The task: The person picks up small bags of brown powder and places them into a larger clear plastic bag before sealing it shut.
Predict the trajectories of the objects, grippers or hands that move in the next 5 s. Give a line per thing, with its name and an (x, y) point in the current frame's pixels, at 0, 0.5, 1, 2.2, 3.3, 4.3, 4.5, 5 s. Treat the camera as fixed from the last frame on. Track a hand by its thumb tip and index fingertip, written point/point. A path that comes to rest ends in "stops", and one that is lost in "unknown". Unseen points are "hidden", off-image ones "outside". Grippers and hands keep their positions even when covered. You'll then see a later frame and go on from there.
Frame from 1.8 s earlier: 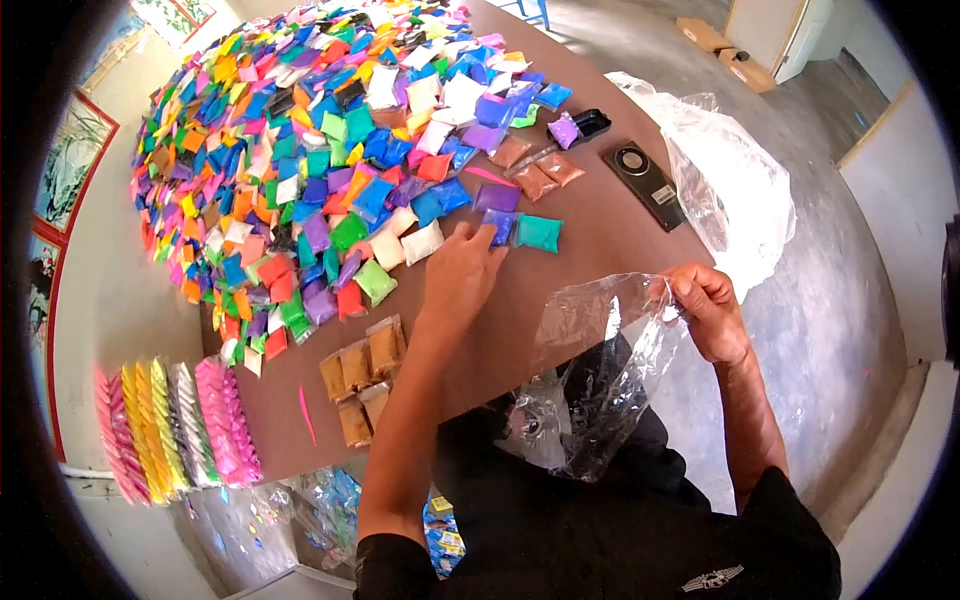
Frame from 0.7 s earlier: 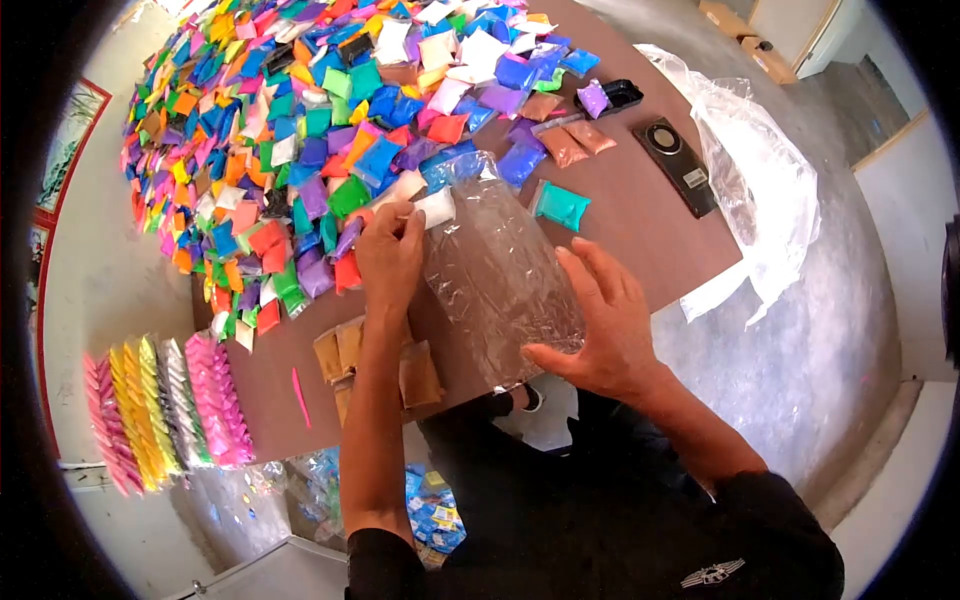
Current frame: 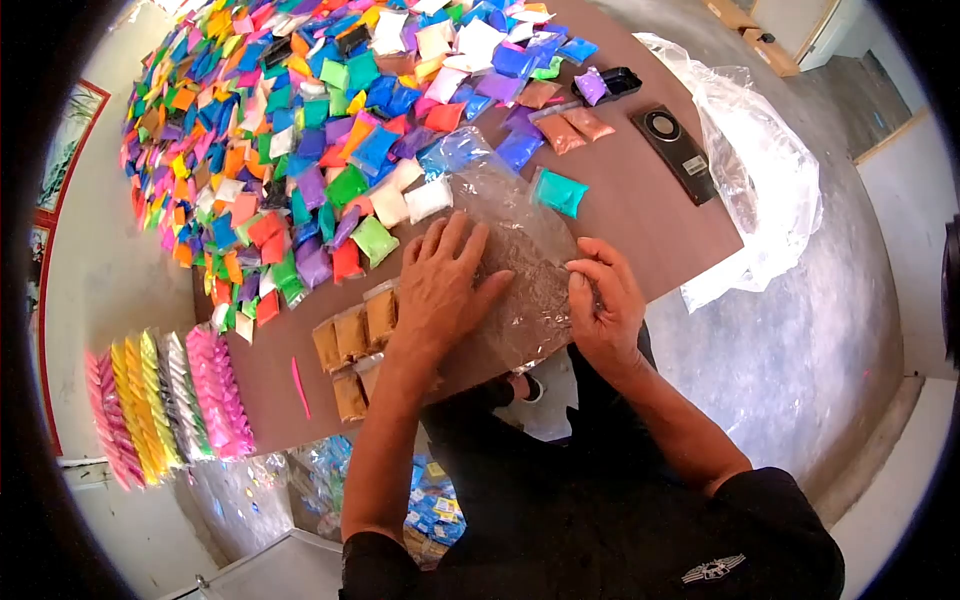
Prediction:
large clear plastic bag: (502, 252) (481, 236) (477, 234) (475, 249) (481, 268) (491, 253) stops
small bag of brown powder: hidden hidden hidden (411, 365) (465, 327) (552, 296) (561, 302) (558, 301)
left hand: (501, 273)/(482, 226) (549, 315)/(543, 256) (533, 291)/(531, 251) (546, 332)/(540, 297) (454, 348)/(445, 330) (533, 314)/(532, 305) (541, 321)/(545, 310) (543, 309)/(547, 294)
right hand: (574, 279)/(574, 264) (564, 287)/(561, 271) (568, 303)/(571, 270) (569, 290)/(568, 271) (569, 291)/(570, 277) (579, 292)/(575, 275) (575, 292)/(575, 274) (570, 294)/(570, 280)

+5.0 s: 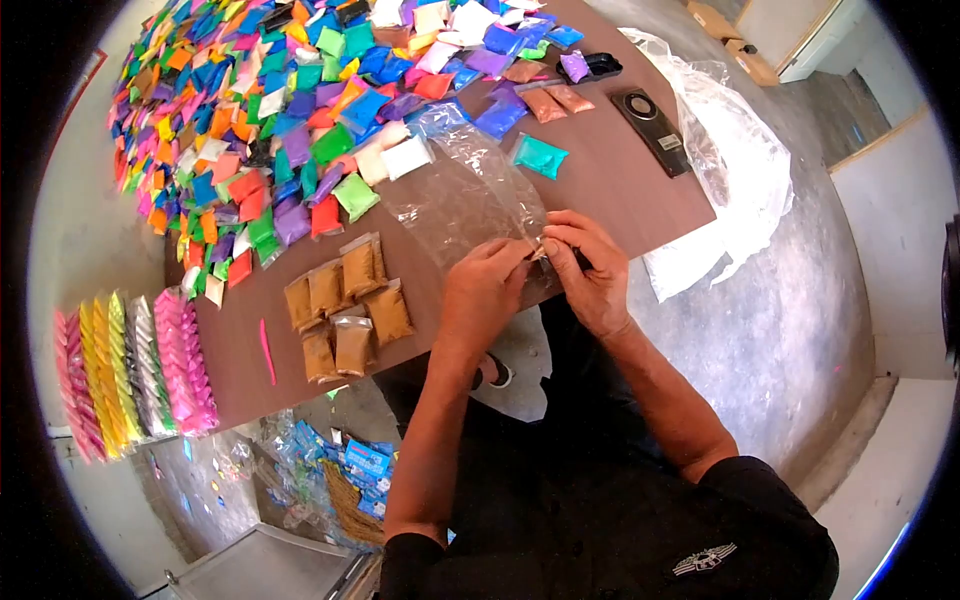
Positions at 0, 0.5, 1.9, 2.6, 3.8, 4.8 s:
large clear plastic bag: (474, 198) (464, 204) (473, 197) (470, 193) (475, 220) (473, 188)
small bag of brown powder: hidden (348, 347) (519, 236) (529, 230) (520, 254) (534, 244)
small bag of brown powder: (389, 312) (389, 312) (389, 312) (389, 312) (388, 306) (498, 220)
left hand: (523, 259)/(528, 244) (508, 274)/(507, 250) (492, 243)/(493, 234) (515, 263)/(516, 230) (397, 313)/(380, 306) (505, 228)/(487, 218)

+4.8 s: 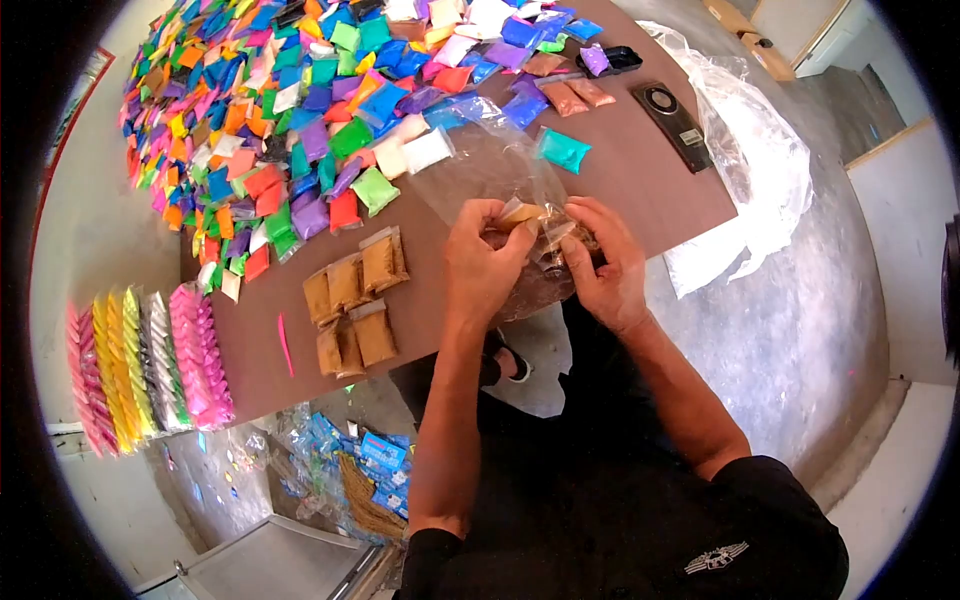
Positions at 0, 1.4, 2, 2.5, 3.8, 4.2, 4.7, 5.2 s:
large clear plastic bag: (495, 183) (491, 214) (493, 212) (499, 201) (502, 179) (493, 192) (485, 198) (478, 214)
small bag of brown powder: (555, 259) (548, 263) (548, 263) (546, 265) (553, 264) (554, 272) (550, 278) (546, 277)
small bag of brown powder: (558, 240) (540, 250) (540, 250) (541, 250) (556, 245) (554, 254) (552, 258) (538, 261)
small bag of brown powder: (521, 214) (539, 234) (540, 234) (544, 234) (552, 224) (551, 232) (548, 238) (533, 244)
small bag of brown powder: (374, 333) hidden (384, 331) (464, 247) (534, 204) (534, 218) (533, 224) (521, 233)
left hand: (528, 223)/(510, 213) (416, 311)/(401, 298) (401, 346)/(394, 319) (442, 260)/(428, 227) (508, 220)/(513, 201) (506, 239)/(509, 226) (511, 239)/(514, 223) (371, 322)/(346, 312)
right hand: (571, 241)/(573, 208) (564, 245)/(562, 215) (564, 245)/(563, 217) (564, 247)/(565, 218) (565, 247)/(572, 193) (563, 252)/(556, 191) (561, 258)/(550, 198) (560, 255)/(549, 198)

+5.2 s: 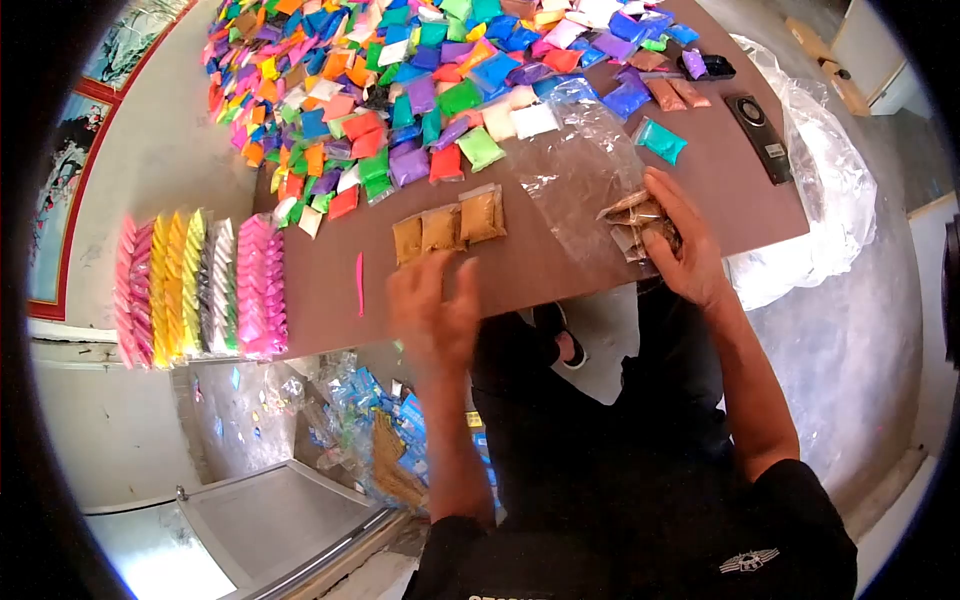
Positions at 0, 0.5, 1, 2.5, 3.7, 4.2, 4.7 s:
small bag of brown powder: (409, 279) (406, 268) (597, 179) (618, 200) (621, 198) (625, 195) (630, 193)
small bag of brown powder: (428, 296) (428, 296) (428, 296) hidden (556, 208) (621, 179) (626, 179)
left hand: (468, 265)/(445, 251) (399, 286)/(390, 270) (579, 180)/(578, 159) (491, 260)/(478, 246) (529, 217)/(523, 203) (590, 190)/(593, 181) (596, 192)/(609, 177)

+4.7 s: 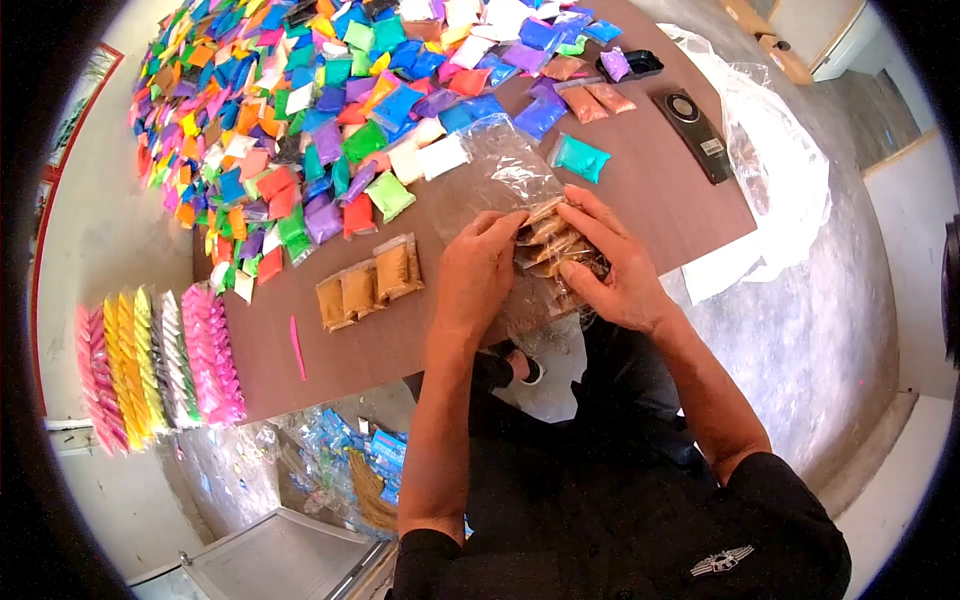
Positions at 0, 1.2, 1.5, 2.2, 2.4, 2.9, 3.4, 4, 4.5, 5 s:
large clear plastic bag: (510, 213) (508, 239) (515, 236) (516, 229) (513, 226) (522, 225) (515, 241) (497, 245) (502, 244) (518, 239)
small bag of brown powder: (567, 304) hidden hidden hidden hidden (572, 309) (584, 316) stops
small bag of brown powder: (557, 265) (555, 277) (554, 278) (557, 275) (557, 275) (552, 276) (555, 286) stops
small bag of brown powder: (549, 249) (545, 262) (544, 261) (547, 259) (546, 259) (548, 257) (547, 270) stops
small bag of brown powder: (545, 231) (535, 246) (534, 245) (537, 242) (537, 241) (540, 239) (542, 252) stops
small bag of brown powder: (540, 213) (526, 229) (526, 228) (530, 224) (528, 223) (539, 221) (538, 234) stops
small bag of brown powder: (398, 265) (425, 250) (465, 220) (499, 220) (508, 207) (535, 201) (530, 215) (524, 216) (524, 216) (523, 207)
small bag of brown powder: hidden hidden hidden (402, 266) (402, 266) (402, 266) (402, 266) (408, 260) (413, 255) (468, 214)
left hand: (509, 233)/(522, 213) (421, 275)/(407, 244) (472, 243)/(461, 214) (488, 225)/(484, 213) (491, 216)/(493, 202) (504, 218)/(509, 203) (506, 235)/(515, 215) (423, 260)/(411, 240) (396, 254)/(388, 224) (443, 223)/(442, 202)
right hand: (571, 268)/(563, 209) (569, 282)/(560, 228) (568, 282)/(560, 229) (570, 282)/(559, 226) (570, 281)/(559, 224) (570, 265)/(564, 196) (572, 275)/(556, 209) stops

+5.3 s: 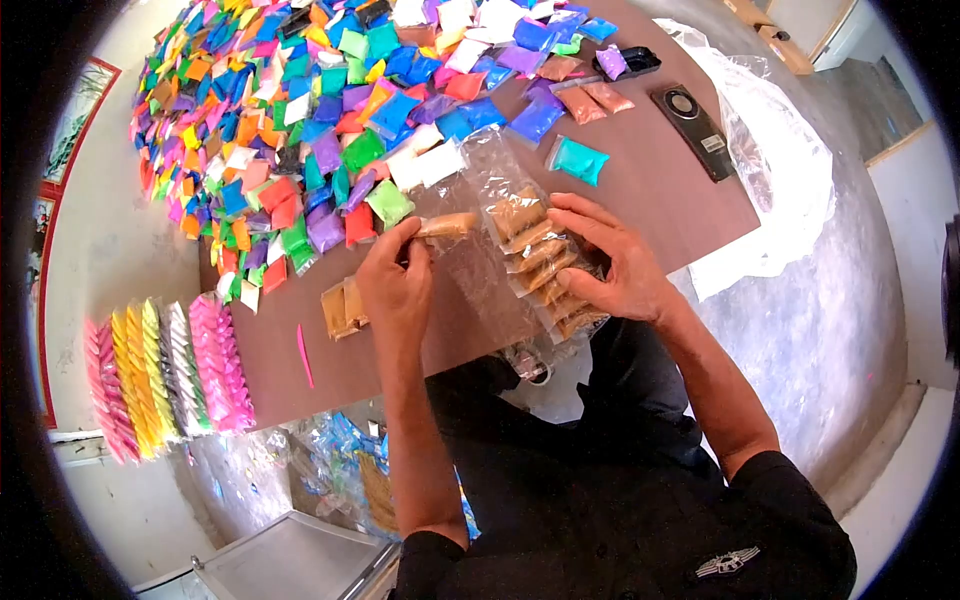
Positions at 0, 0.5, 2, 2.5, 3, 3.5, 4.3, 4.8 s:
small bag of brown powder: (447, 226) (512, 194) (515, 195) (524, 197) (517, 205) (500, 218) (507, 217) (518, 208)
small bag of brown powder: (364, 295) (364, 295) (364, 295) (364, 295) (364, 295) (364, 295) (406, 253) (477, 206)
left hand: (416, 243)/(415, 225) (483, 222)/(481, 202) (486, 222)/(486, 202) (504, 222)/(510, 194) (500, 233)/(509, 204) (459, 256)/(446, 226) (386, 258)/(385, 229) (458, 212)/(455, 195)

